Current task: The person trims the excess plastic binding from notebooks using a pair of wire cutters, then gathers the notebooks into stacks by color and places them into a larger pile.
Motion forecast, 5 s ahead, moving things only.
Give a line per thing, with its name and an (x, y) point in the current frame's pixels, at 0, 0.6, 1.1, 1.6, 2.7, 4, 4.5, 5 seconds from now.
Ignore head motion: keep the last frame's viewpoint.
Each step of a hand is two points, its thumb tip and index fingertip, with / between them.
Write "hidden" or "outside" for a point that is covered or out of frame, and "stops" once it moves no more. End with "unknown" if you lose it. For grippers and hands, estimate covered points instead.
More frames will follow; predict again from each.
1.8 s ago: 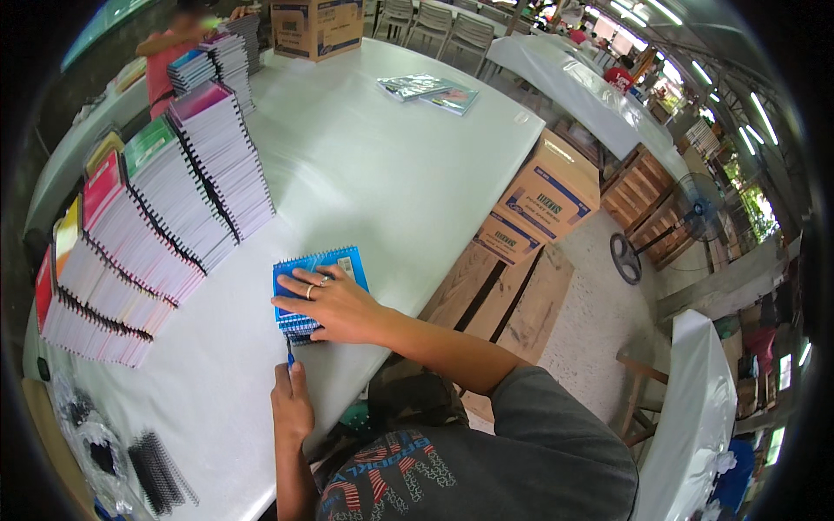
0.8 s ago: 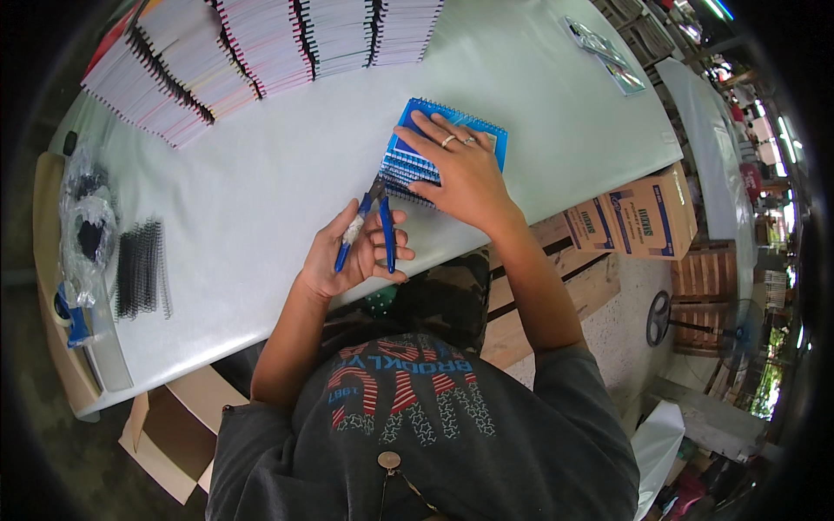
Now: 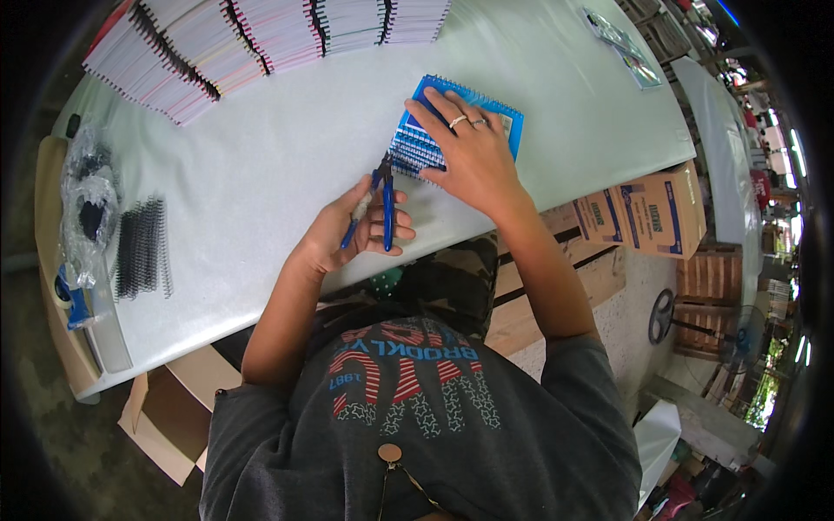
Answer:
blue-handled wire cutters: (374, 198) (379, 194) (385, 199) (385, 191) (409, 189) (247, 176) stops
stack of blue spiral notebooks: (459, 128) (469, 126) (479, 130) (493, 131) (548, 144) (317, 32) (349, 42) (322, 60)
notebook bundle with blue outer cover: hidden hidden hidden hidden hidden (354, 47) (374, 63) (318, 63)
left hand: (366, 175)/(403, 200) (362, 172)/(402, 200) (371, 173)/(397, 207) (360, 169)/(387, 203) (383, 199)/(353, 193) (314, 66)/(295, 48) (351, 95)/(347, 60) (314, 47)/(316, 54)
right hand: (430, 166)/(415, 108) (426, 164)/(414, 105) (424, 164)/(414, 101) (430, 151)/(415, 102) (419, 151)/(404, 98) (388, 111)/(393, 88) (385, 82)/(383, 80) (335, 75)/(337, 66)

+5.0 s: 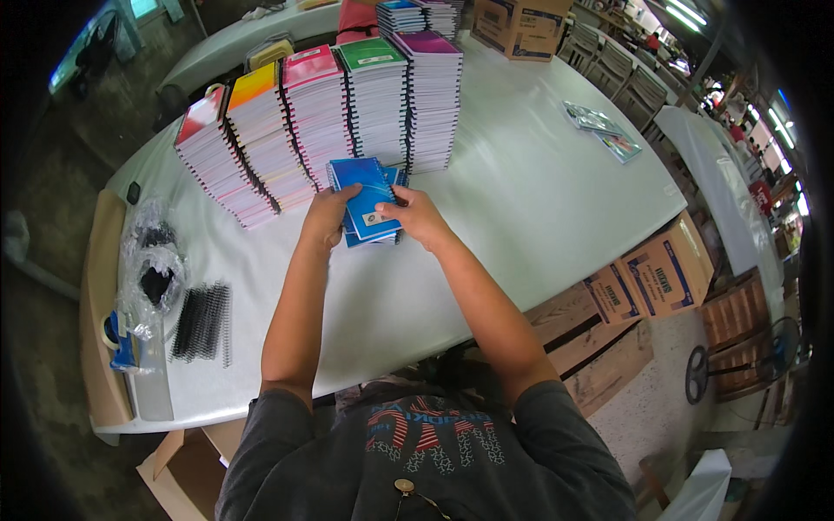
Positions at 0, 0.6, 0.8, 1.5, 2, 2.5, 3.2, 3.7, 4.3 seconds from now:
notebook bundle with blue outer cover: (364, 195) (429, 232) (441, 238) (414, 321) (431, 323) (425, 314) (437, 261) (441, 237) (413, 289)
green spiral notebooks: (370, 55) (370, 55) (378, 53) (422, 288) (417, 288) (427, 264) (434, 251) (444, 229) (381, 274)
pink spiral notebooks: (310, 66) (310, 66) (310, 66) (310, 66) (310, 66) (310, 66) (310, 66) (350, 65) (421, 290)
left hand: (359, 182)/(361, 187) (383, 77)/(374, 44) (371, 68)/(368, 61) (379, 245)/(395, 249) (392, 242)/(404, 241) (399, 223)/(406, 215) (416, 303)/(431, 283) (318, 104)/(327, 72) (301, 141)/(316, 97)
right hand: (376, 205)/(376, 197) (448, 235)/(431, 229) (461, 239)/(440, 231) (451, 261)/(413, 277) (453, 276)/(423, 281) (455, 272)/(425, 280) (455, 252)/(434, 246) (468, 228)/(445, 222) (437, 271)/(409, 276)

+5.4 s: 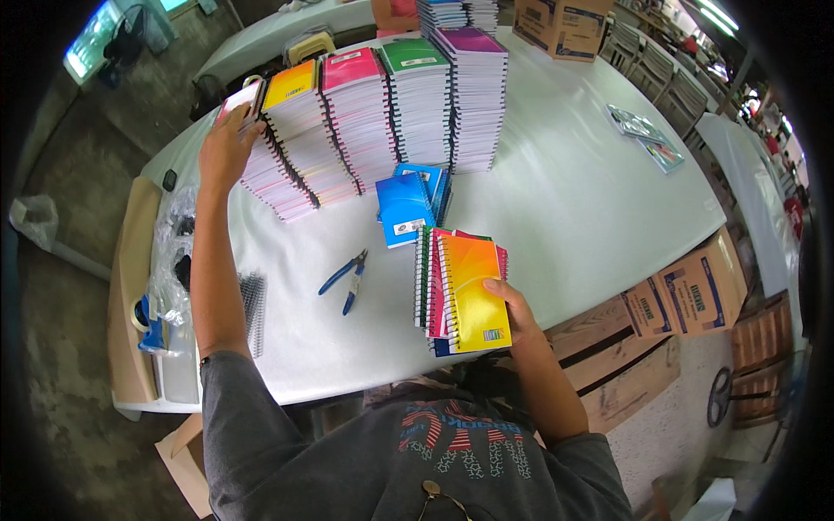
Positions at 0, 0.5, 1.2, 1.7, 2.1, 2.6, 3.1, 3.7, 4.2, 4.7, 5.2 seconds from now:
notebook bundle with blue outer cover: (463, 292) (470, 277) (485, 263) (489, 268) (489, 270) (484, 272) (527, 270) (513, 289) (513, 253) (510, 254) (505, 279)
yellow spiral notebooks: (474, 293) (470, 279) (469, 225) hidden hidden hidden hidden hidden hidden hidden hidden
red spiral notebooks: (240, 102) (255, 97) (492, 261) (483, 288) (483, 290) (481, 294) (531, 271) (517, 299) (512, 295) (509, 291) (505, 287)
purple spiral notebook: (469, 40) (469, 40) (469, 40) (469, 40) (469, 40) (469, 40) (469, 40) (523, 227) (506, 274) (509, 271) (556, 249)
left hand: (257, 123)/(249, 102) (250, 98)/(242, 93) (469, 307)/(478, 273) (476, 293)/(472, 239) (490, 296)/(472, 247) (483, 307)/(478, 266) (507, 162)/(491, 126) (526, 165)/(530, 158) (514, 280)/(501, 238) (513, 283)/(498, 234) (502, 252)/(502, 258)
right hand: (487, 283)/(457, 277) (486, 273)/(470, 258) (510, 261)/(488, 247) (483, 293)/(511, 242) (480, 298)/(505, 247) (476, 303)/(506, 256) (531, 283)/(537, 248) (550, 269)/(525, 256) (515, 286)/(539, 239) (517, 270)/(531, 246) (575, 255)/(554, 236)

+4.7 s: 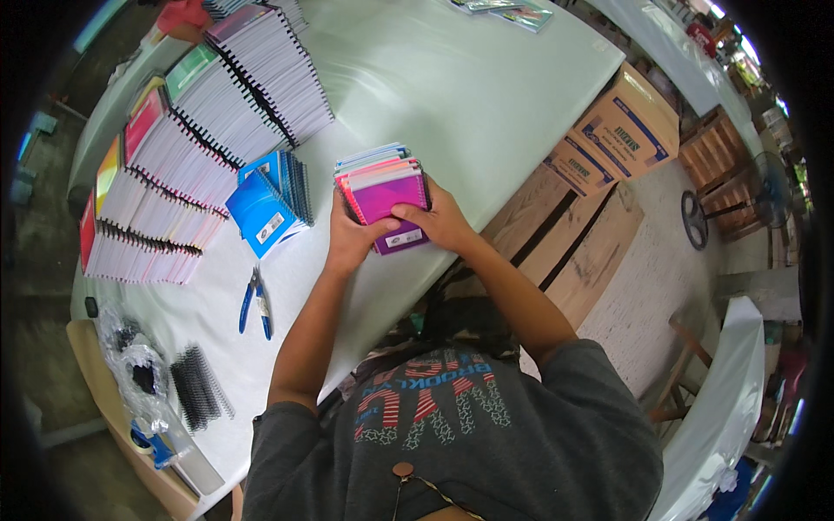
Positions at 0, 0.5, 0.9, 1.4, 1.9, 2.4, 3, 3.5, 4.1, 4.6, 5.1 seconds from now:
notebook bundle with blue outer cover: (382, 195) (396, 221) (389, 200) (401, 204) (406, 222) (385, 204) (413, 217) (390, 211) (381, 202) (391, 183) (420, 111)
purple spiral notebook: (392, 211) (419, 167) (390, 187) (403, 231) hidden hidden hidden hidden hidden hidden hidden
left hand: (400, 224)/(362, 181) (370, 200)/(383, 200) (372, 206)/(363, 185) (414, 244)/(373, 196) (387, 236)/(387, 224) (403, 232)/(363, 187) (354, 191)/(344, 174) (381, 234)/(355, 186) (400, 238)/(384, 202) (412, 215)/(397, 189) (431, 161)/(399, 145)
right hand: (394, 209)/(401, 174) (443, 163)/(405, 158) (410, 200)/(405, 155) (406, 237)/(410, 170) (435, 192)/(416, 183) (409, 237)/(409, 171) (432, 207)/(413, 193) (417, 231)/(404, 173) (400, 240)/(402, 169) (414, 206)/(426, 165) (456, 115)/(442, 123)

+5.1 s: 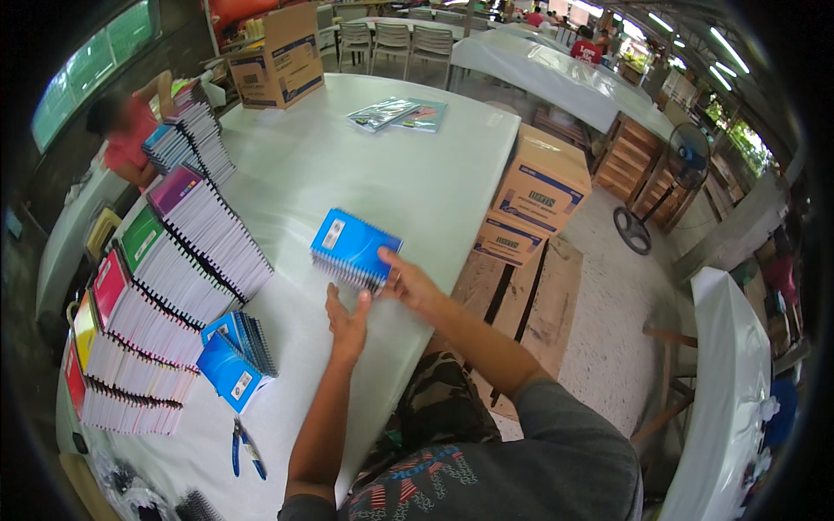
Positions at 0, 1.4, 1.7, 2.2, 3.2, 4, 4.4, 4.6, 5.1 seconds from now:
notebook bundle with blue outer cover: (354, 249) (369, 154) stops
purple spiral notebooks: (173, 190) (173, 190) (173, 190) (172, 189) (332, 356) (340, 410) (342, 413) (345, 417) (339, 405)
green spiral notebooks: (141, 236) (141, 236) (141, 236) (141, 236) (140, 231) (322, 367) (320, 366) (320, 369) (319, 360)
pink spiral notebooks: (108, 285) (108, 285) (108, 285) (108, 285) (108, 285) (108, 285) (118, 272) (120, 268) (108, 265)
left hand: (373, 297)/(342, 286) (391, 311)/(381, 298) (390, 311)/(384, 299) (277, 347)/(305, 336) (131, 230)/(124, 226) (140, 289)/(112, 270) (130, 274)/(124, 267) (128, 270)/(122, 267) (87, 293)/(81, 293)
right hand: (385, 249)/(375, 257) (355, 129)/(361, 126) (220, 175)/(215, 162) (215, 179)/(216, 168) (342, 339)/(325, 335) (336, 361)/(319, 351) (333, 362)/(314, 357) (333, 361)/(314, 359) (337, 327)/(312, 340)

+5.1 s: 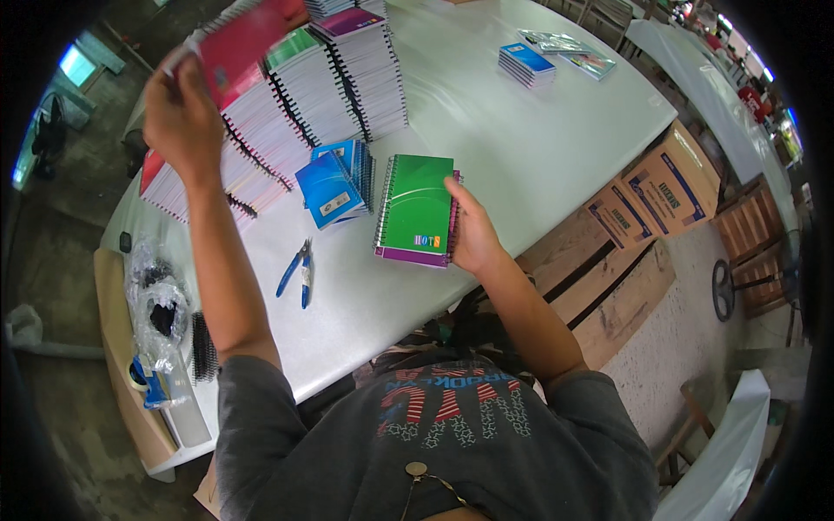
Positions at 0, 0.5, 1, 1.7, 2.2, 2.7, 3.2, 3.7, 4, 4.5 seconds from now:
purple spiral notebooks: (416, 257) (410, 269) (405, 280) hidden hidden hidden hidden hidden hidden hidden
green spiral notebooks: (417, 204) (404, 239) (391, 273) hidden hidden hidden hidden hidden hidden hidden
pink spiral notebooks: (237, 46) (404, 200) (397, 218) (384, 198) (383, 234) (377, 238) (370, 302) hidden hidden hidden
yellow spiral notebooks: (178, 119) (178, 119) (189, 108) (416, 220) (419, 252) (412, 253) (407, 330) (407, 291) (407, 268) (406, 235)
red spiral notebooks: (151, 169) (151, 169) (151, 169) (151, 169) (151, 153) (280, 184) (424, 286) (417, 240) (418, 248) (439, 237)
left hand: (203, 63)/(194, 66) (408, 257)/(414, 224) (202, 122)/(190, 115) (391, 273)/(404, 250) (165, 164)/(155, 149) (237, 221)/(233, 198) (378, 257)/(393, 244) (430, 250)/(402, 211) (430, 264)/(415, 228) (414, 243)/(393, 215)
right hand: (450, 179)/(417, 184) (422, 202)/(406, 197) (412, 216)/(396, 207) (439, 194)/(405, 195) (423, 237)/(410, 231) (421, 230)/(404, 233) (426, 247)/(394, 264) (422, 254)/(437, 193) (417, 253)/(435, 203) (446, 235)/(438, 214)

